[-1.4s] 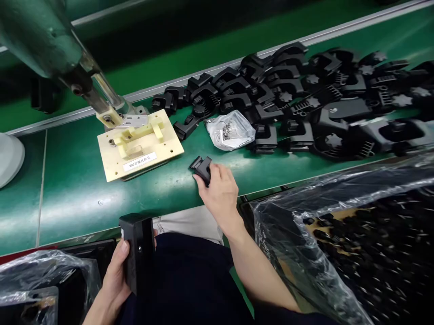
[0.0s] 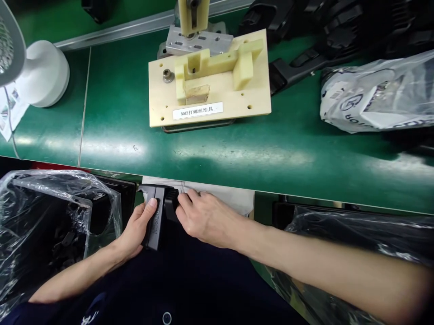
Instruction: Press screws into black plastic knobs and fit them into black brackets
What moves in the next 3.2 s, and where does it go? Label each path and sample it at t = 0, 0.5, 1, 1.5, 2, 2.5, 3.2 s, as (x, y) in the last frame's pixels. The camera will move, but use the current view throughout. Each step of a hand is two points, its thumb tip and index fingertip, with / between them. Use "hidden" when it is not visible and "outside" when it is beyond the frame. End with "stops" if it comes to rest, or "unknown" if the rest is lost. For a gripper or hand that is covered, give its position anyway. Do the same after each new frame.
large black plastic bracket: (154, 213) (154, 211) (156, 203) (166, 189) (194, 165) outside hidden
small black clamp piece with knob: (173, 206) (175, 214) (181, 196) (195, 189) (245, 151) outside hidden
left hand: (158, 195)/(163, 209) (158, 199)/(162, 203) (160, 194)/(165, 194) (170, 188)/(172, 182) (175, 171)/(185, 164) (129, 94)/(128, 88) (125, 53)/(111, 46)
right hand: (190, 206)/(190, 212) (176, 222)/(182, 219) (171, 203)/(180, 200) (179, 198)/(186, 183) (195, 205)/(198, 172) outside (302, 140)/(301, 140)

